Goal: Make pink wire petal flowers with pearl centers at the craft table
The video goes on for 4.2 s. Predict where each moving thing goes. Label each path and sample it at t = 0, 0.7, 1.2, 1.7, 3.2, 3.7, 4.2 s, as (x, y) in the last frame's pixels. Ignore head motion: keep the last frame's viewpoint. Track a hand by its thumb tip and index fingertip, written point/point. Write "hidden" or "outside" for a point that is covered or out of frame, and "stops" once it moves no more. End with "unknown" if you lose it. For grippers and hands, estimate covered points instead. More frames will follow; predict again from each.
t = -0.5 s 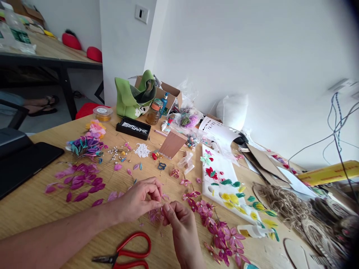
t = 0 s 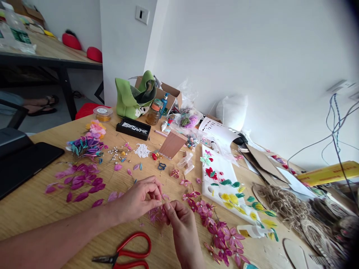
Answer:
pink wire petal piece: (163, 207) (164, 205) (147, 248) stops
pink wire petal piece: hidden hidden (154, 187) (154, 187) (161, 204) stops
left hand: (162, 201)/(159, 205) (163, 203)/(160, 207) (151, 174)/(153, 175) (147, 185)/(148, 189) (159, 201)/(157, 204) (160, 204)/(155, 208) (160, 204)/(156, 208)
right hand: (165, 202)/(164, 218) (167, 201)/(165, 217) (144, 243)/(146, 252) (144, 246)/(143, 249) (162, 205)/(162, 216) (162, 203)/(163, 219) (170, 199)/(167, 221)

